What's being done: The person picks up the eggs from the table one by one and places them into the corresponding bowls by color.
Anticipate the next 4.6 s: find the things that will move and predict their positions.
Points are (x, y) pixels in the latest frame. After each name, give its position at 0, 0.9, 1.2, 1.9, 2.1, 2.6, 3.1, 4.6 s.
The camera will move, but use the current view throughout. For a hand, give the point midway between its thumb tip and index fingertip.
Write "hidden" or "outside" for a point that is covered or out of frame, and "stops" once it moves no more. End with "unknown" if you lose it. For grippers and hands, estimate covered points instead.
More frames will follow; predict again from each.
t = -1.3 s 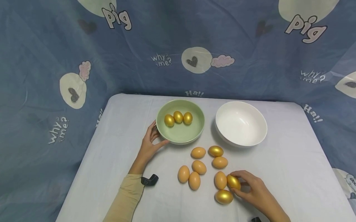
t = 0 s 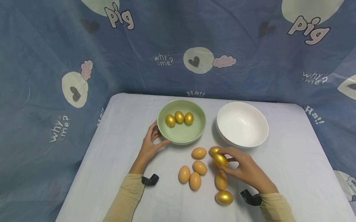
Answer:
gold egg: (220, 160) (201, 141) (194, 133) (185, 117) (180, 116) (168, 118) (164, 119) (168, 124)
right hand: (213, 160) (194, 142) (187, 135) (177, 118) (174, 116) (161, 118) (158, 121) (169, 121)

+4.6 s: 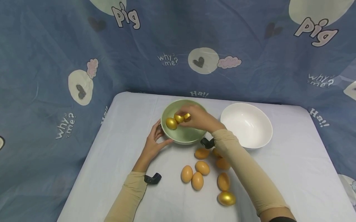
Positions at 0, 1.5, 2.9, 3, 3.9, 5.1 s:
gold egg: (226, 198) (226, 198) (227, 200) (226, 198) (220, 180) (203, 148)
right hand: (173, 120) (215, 184) (217, 200) (217, 198) (211, 181) (195, 149)

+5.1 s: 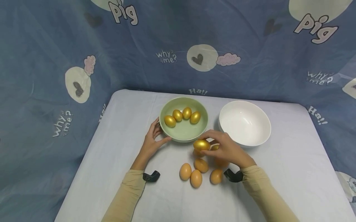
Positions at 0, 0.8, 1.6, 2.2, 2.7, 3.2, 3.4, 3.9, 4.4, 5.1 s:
gold egg: (202, 146) (188, 122) (174, 113) (169, 114) (170, 117) (172, 123) stops
right hand: (194, 147) (181, 123) (167, 113) (162, 114) (165, 116) (171, 110) (175, 112) (187, 122) (198, 142) (207, 152)

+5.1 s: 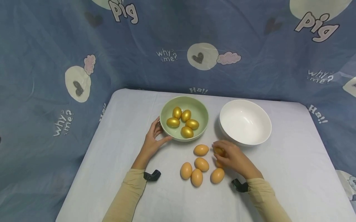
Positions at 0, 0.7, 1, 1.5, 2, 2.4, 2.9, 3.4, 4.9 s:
gold egg: (219, 150) (219, 151) (217, 150) (215, 145) (209, 135) (204, 128) (196, 119) (191, 114) (190, 113)
right hand: (208, 151) (208, 151) (206, 150) (204, 145) (198, 135) (193, 128) (186, 120) (182, 114) (181, 114)

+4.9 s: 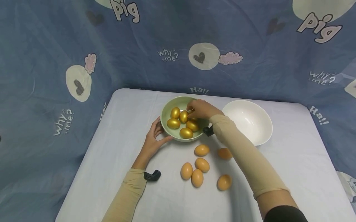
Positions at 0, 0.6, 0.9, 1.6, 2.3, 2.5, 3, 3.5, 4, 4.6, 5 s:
brown egg: (186, 171) (186, 171) (186, 171) (186, 171) (186, 171) (186, 171) (186, 171) (188, 172) (188, 172) (196, 165) (210, 155)
left hand: (161, 126) (162, 126) (162, 126) (161, 127) (170, 153) (176, 160) (183, 169) (185, 172) (185, 171) (193, 165) (205, 155)
right hand: (182, 114) (186, 119) (189, 125) (200, 143) (259, 137) (263, 134) (261, 132) stops

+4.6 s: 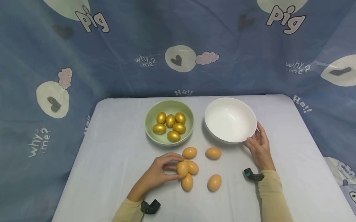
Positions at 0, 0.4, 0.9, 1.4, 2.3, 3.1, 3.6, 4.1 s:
brown egg: (182, 168) (194, 156) (212, 139) (229, 126) (245, 116) (242, 118) (229, 120) (229, 120)
left hand: (178, 169) (188, 157) (205, 140) (222, 125) (238, 115) (234, 118) (234, 118) (228, 120)

